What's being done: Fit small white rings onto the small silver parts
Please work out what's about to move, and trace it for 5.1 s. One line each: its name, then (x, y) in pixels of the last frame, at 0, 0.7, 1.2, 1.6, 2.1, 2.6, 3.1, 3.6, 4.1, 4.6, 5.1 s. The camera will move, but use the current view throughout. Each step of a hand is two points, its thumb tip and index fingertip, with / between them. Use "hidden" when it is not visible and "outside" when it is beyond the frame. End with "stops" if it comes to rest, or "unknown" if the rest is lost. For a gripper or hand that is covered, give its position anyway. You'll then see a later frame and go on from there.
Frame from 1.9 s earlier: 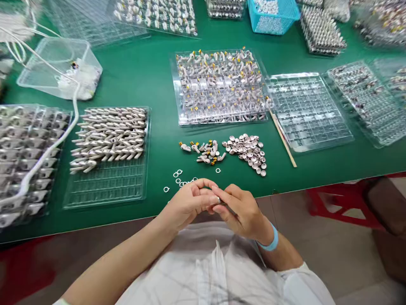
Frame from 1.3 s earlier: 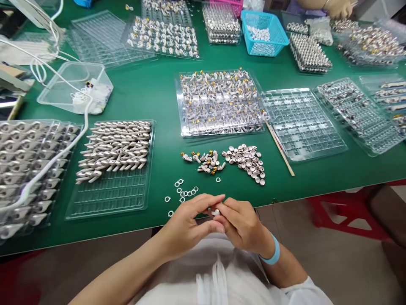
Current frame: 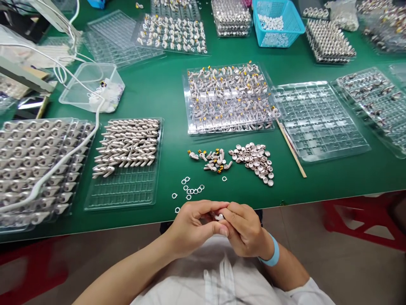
silver earbud-shaped part: (219, 217) (223, 206) (199, 192) (170, 206) (92, 176) (102, 174) (111, 171) stops
silver part with yellow tab: hidden hidden hidden hidden hidden hidden (226, 168) (228, 191) (229, 198) stops
left hand: (230, 230)/(230, 207) (219, 208)/(224, 207) (204, 196)/(203, 196) (174, 205)/(174, 203) (98, 182)/(101, 178) (112, 174)/(113, 174) (206, 186)/(209, 180) (212, 190)/(221, 181) (223, 200)/(226, 200) (225, 201)/(226, 200) (227, 201)/(226, 201)
right hand: (225, 224)/(217, 218) (226, 213)/(221, 207) (235, 203)/(226, 196) (233, 199)/(223, 194) unknown

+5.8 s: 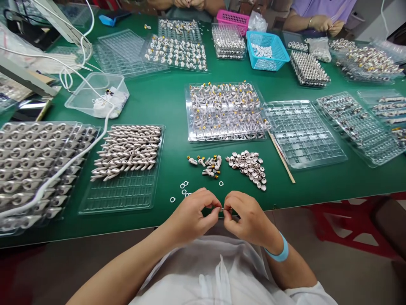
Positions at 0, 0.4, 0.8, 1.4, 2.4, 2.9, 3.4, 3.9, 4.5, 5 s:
silver part with yellow tab: (222, 209) (220, 212) (215, 213) (235, 201) hidden hidden (223, 211) (225, 207) stops
left hand: (216, 208)/(219, 214) (213, 209)/(213, 215) (212, 209)/(210, 216) (191, 184)/(198, 184) unknown
right hand: (230, 211)/(229, 216) (228, 213)/(227, 218) (223, 214)/(222, 219) (240, 200)/(240, 204) unknown

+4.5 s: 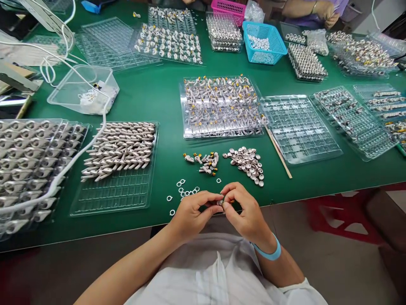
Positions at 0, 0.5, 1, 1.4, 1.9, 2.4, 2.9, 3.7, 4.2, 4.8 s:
left hand: (219, 207)/(224, 201) (221, 205)/(227, 202) (219, 208)/(226, 201) (221, 202)/(222, 198) (221, 203)/(224, 198) (222, 206)/(226, 200) (221, 199)/(221, 194) (221, 201)/(219, 200) (220, 199)/(219, 199) (225, 205)/(223, 202)
right hand: (227, 205)/(228, 210) (228, 205)/(230, 209) (226, 205)/(228, 208) (225, 204)/(224, 203) (224, 203)/(225, 203) (224, 205)/(228, 204) (225, 203)/(226, 199) (225, 204)/(222, 197) (224, 204)/(221, 198) (227, 199)/(226, 193)

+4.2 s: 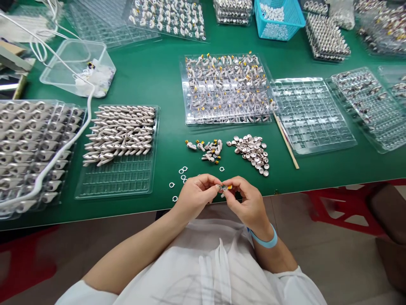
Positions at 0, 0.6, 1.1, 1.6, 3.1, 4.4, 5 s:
right hand: (227, 193)/(224, 187) (230, 187)/(229, 182) (230, 187)/(228, 182) (231, 194)/(227, 185) (229, 192)/(228, 188) (231, 194)/(227, 194) (232, 191)/(229, 196)

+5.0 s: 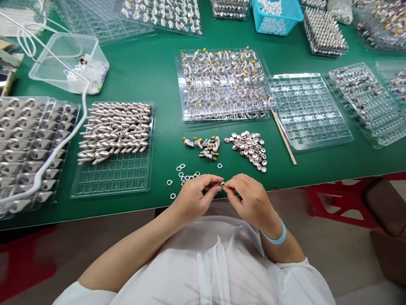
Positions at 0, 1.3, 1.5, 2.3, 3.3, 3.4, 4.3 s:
small white ring: (222, 184) hidden hidden hidden (216, 175) (218, 176) (223, 181)
left hand: (219, 187)/(225, 183) (219, 188)/(222, 185) (218, 188)/(221, 186) (218, 189)/(222, 188) (217, 175)/(218, 175) (218, 176)/(219, 176) (222, 186)/(226, 179)
right hand: (230, 188)/(227, 192) (223, 186)/(226, 189) (223, 186)/(226, 189) (222, 189)/(225, 191) (217, 192)/(225, 184) (219, 191)/(223, 187) (228, 184)/(227, 181)

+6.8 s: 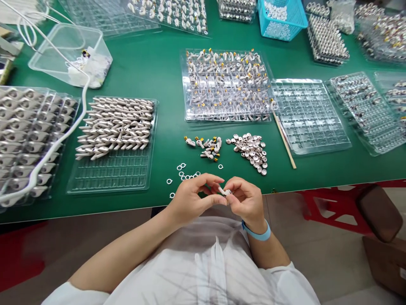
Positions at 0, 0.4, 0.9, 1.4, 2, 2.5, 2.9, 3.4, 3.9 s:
left hand: (226, 197)/(223, 184) (218, 193)/(227, 191) (215, 193)/(225, 191) (214, 192)/(224, 191) (212, 192)/(223, 192) (213, 193)/(223, 192) (212, 193)/(221, 193) (214, 192)/(219, 192) (210, 192)/(220, 192)
right hand: (227, 194)/(226, 193) (225, 194)/(224, 190) (229, 194)/(225, 186) (228, 193)/(224, 187) (225, 195)/(224, 187) (225, 196)/(223, 187) (225, 196)/(221, 187) (225, 197)/(219, 187) (224, 195)/(218, 188)

